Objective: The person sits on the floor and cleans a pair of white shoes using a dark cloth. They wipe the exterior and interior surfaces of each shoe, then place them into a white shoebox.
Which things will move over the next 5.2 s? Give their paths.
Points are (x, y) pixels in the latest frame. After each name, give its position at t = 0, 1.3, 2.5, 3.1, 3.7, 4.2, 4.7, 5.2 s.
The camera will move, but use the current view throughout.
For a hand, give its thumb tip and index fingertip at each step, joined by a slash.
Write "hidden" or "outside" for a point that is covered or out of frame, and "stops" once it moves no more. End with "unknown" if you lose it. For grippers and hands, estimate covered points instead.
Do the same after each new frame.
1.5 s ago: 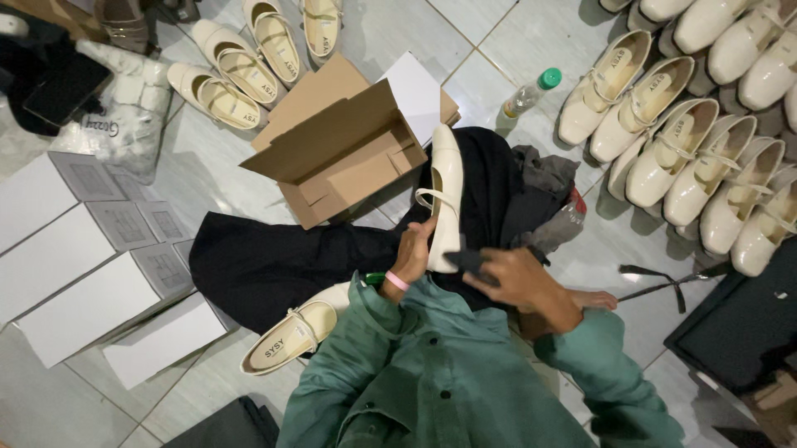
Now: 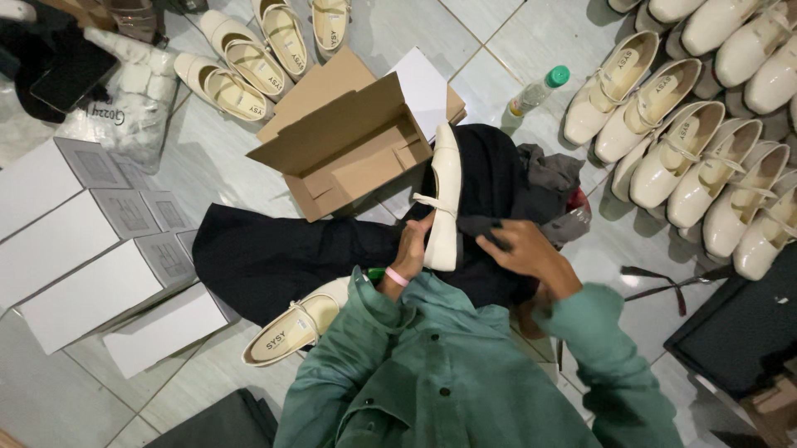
cream Mary Jane shoe: (445, 199) (451, 235) (451, 265) (447, 251) (451, 250) (431, 245) (436, 247) (443, 245)
dark cloth: (481, 229) (512, 257) (491, 307) (476, 278) (483, 279) (427, 287) stops
left hand: (413, 220)/(444, 208) (419, 261)/(465, 219) (395, 244)/(457, 232) (414, 238)/(450, 231) (415, 242)/(443, 241) (387, 253)/(412, 244) (402, 266)/(415, 254) (403, 270)/(418, 264)
right hand: (479, 243)/(498, 245) (499, 272)/(514, 263) (468, 300)/(479, 284) (448, 292)/(459, 263) (460, 283)/(469, 262) (421, 300)/(422, 273) (422, 294)/(438, 285) (423, 300)/(442, 294)

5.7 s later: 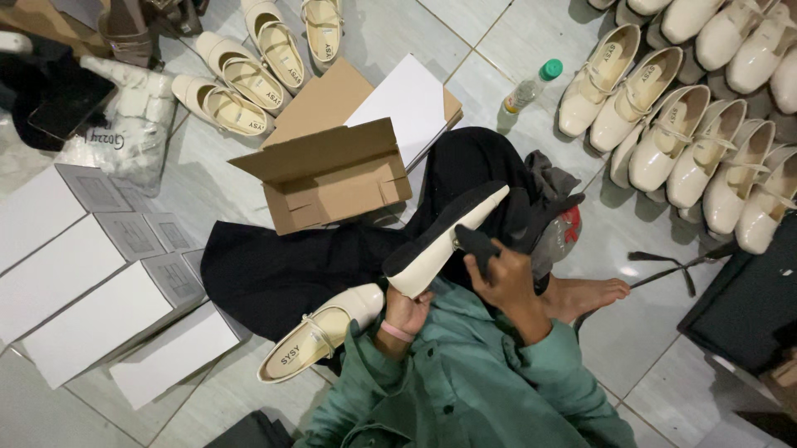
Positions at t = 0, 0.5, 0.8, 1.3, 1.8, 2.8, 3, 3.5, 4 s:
cream Mary Jane shoe: (445, 241) (442, 236) (437, 232) (435, 229) (449, 235) (437, 230) (435, 228) (433, 232) (439, 236)
dark cloth: (477, 245) (483, 231) (487, 209) (459, 230) (470, 254) (467, 223) (486, 200) (492, 200) (520, 193)
left hand: (405, 270)/(411, 266) (411, 269)/(415, 267) (414, 271)/(414, 273) (418, 270)/(417, 273) (418, 267)/(419, 256) (416, 267)/(415, 268) (418, 270)/(415, 268) (418, 265)/(417, 269) (419, 263)/(424, 258)
right hand: (461, 258)/(485, 272) (474, 239)/(491, 244) (470, 226)/(483, 232) (458, 242)/(479, 246) (455, 271)/(480, 280) (463, 234)/(482, 241) (476, 208)/(494, 219) (484, 199)/(499, 208) (506, 192)/(511, 188)

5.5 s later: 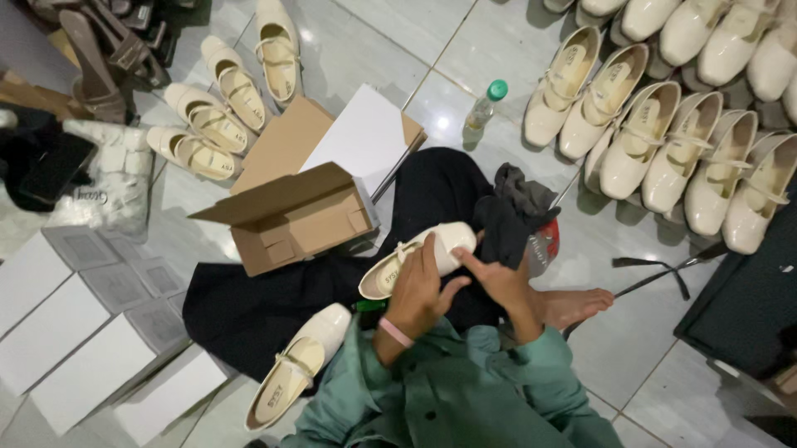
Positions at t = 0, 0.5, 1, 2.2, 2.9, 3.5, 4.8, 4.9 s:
cream Mary Jane shoe: (417, 256) (427, 284) (420, 290) (437, 265) (426, 258) (452, 259) stops
dark cloth: (501, 236) (509, 298) (510, 308) (516, 227) (516, 114) (582, 143) (482, 257) (474, 254)
small plastic bottle with green cap: (484, 108) (484, 108) (484, 108) (484, 108) (476, 119) (519, 126) (481, 127) (481, 127)
left hand: (463, 280)/(434, 238) (402, 281)/(408, 258) (412, 287)/(392, 271) (403, 320)/(390, 287) (429, 304)/(420, 270) (454, 303)/(459, 284) (454, 313)/(461, 287) (454, 314)/(461, 289)
right hand: (462, 256)/(473, 239) (477, 293)/(482, 283) (470, 304)/(486, 298) (490, 236)/(499, 221) (488, 116)/(512, 95) (561, 106)/(562, 116) (471, 270)/(489, 273) (468, 271)/(477, 268)

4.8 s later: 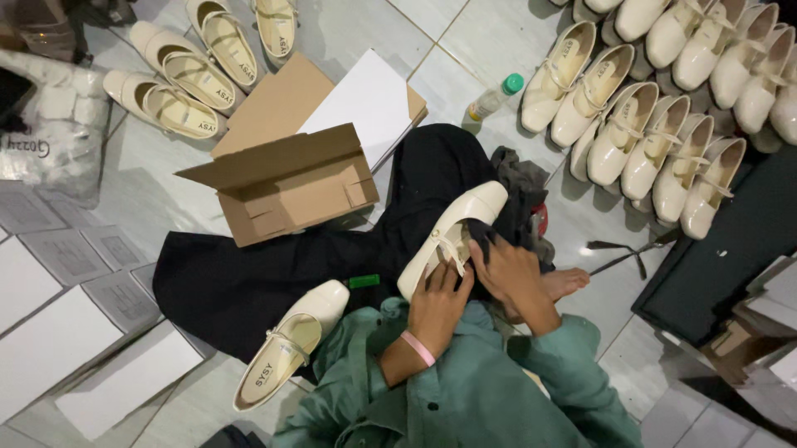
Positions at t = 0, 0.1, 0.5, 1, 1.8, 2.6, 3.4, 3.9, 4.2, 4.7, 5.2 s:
cream Mary Jane shoe: (451, 236) (449, 238) (447, 236) (457, 236) (455, 234) (458, 230) (223, 289) (234, 281) stops
cream Mary Jane shoe: (291, 345) (291, 345) (291, 345) (291, 345) (291, 345) (291, 345) (291, 345) (282, 346) (292, 333) (277, 330) (285, 296)
dark cloth: (481, 235) (474, 232) (465, 233) (481, 236) (479, 233) (472, 237) (490, 109) (540, 128) (501, 169) (580, 122) (514, 118)
small plastic bottle with green cap: (493, 98) (493, 98) (493, 98) (493, 98) (493, 98) (493, 98) (455, 129) (479, 131) (542, 107) (523, 99) (480, 119)
left hand: (458, 290)/(466, 264) (457, 291)/(464, 266) (453, 290)/(468, 262) (454, 287)/(468, 257) (451, 289)/(460, 253) (451, 290)/(461, 253) (225, 358)/(223, 317) (319, 360)/(299, 348) (325, 333)/(328, 309) (210, 399)/(269, 302) (218, 396)/(273, 259)
right hand: (470, 248)/(485, 251) (468, 248)/(476, 246) (471, 254)/(480, 247) (475, 249)/(487, 247) (474, 253)/(483, 246) (468, 251)/(478, 247) (459, 117)/(486, 93) (520, 94)/(518, 107) (543, 107)/(523, 125) (568, 78)/(556, 93) (494, 118)/(512, 104)

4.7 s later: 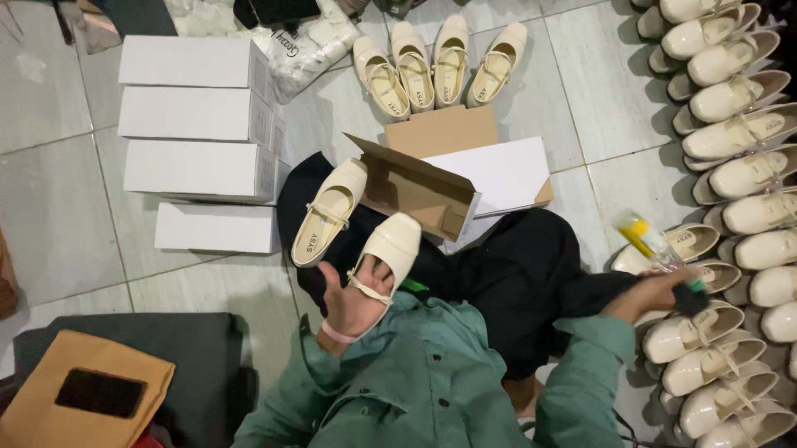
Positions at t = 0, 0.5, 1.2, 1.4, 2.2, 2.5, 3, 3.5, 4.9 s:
cream Mary Jane shoe: (384, 259) (453, 233) (514, 254) (515, 251) (482, 258) (479, 255) (480, 254) (477, 253) (497, 259)
dark cloth: (689, 299) (643, 258) (553, 286) (554, 278) (525, 278) (510, 278) (556, 260) (502, 279) (575, 275)
small plastic bottle with green cap: (658, 250) (618, 239) (651, 240) stops
left hand: (315, 262)/(391, 236) (383, 254)/(458, 205) (452, 247)/(527, 232) (458, 256)/(528, 233) (525, 343)/(524, 261) (516, 353)/(536, 262) (512, 349)/(527, 253) (512, 348)/(536, 271) (448, 304)/(511, 245)
right hand: (705, 261)/(681, 266) (627, 247)/(647, 247) (538, 291)/(561, 285) (547, 286)/(570, 277) (522, 295)/(544, 278) (519, 289)/(531, 279) (533, 266)/(548, 290) (513, 293)/(518, 278) (560, 271)/(569, 254)

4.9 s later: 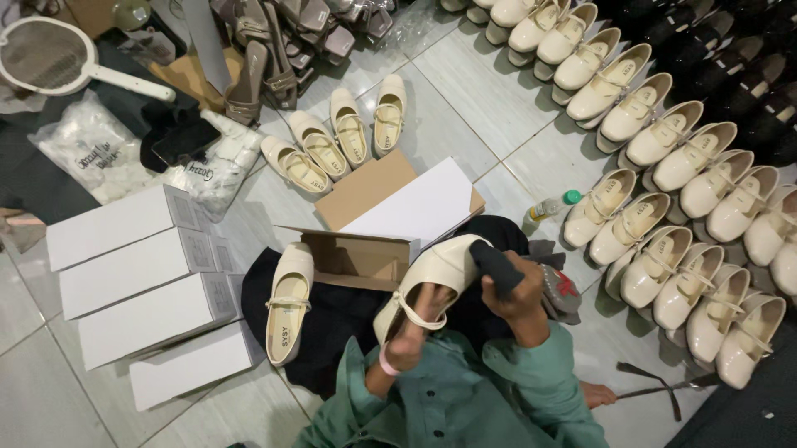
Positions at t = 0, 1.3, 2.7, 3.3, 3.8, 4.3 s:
cream Mary Jane shoe: (430, 284) (414, 292) (421, 297) (432, 324) (419, 324) (423, 323)
dark cloth: (496, 266) (486, 276) (448, 328) (452, 309) (441, 316) (448, 338)
left hand: (394, 348)/(436, 266) (416, 368)/(428, 278) (346, 277)/(427, 253) (366, 287)/(440, 272) (368, 310)/(421, 298) (391, 324)/(428, 310)
right hand: (481, 269)/(483, 251) (460, 287)/(479, 264) (440, 350)/(448, 324) (456, 327)/(449, 299) (441, 332)/(446, 321) (452, 363)/(454, 342)

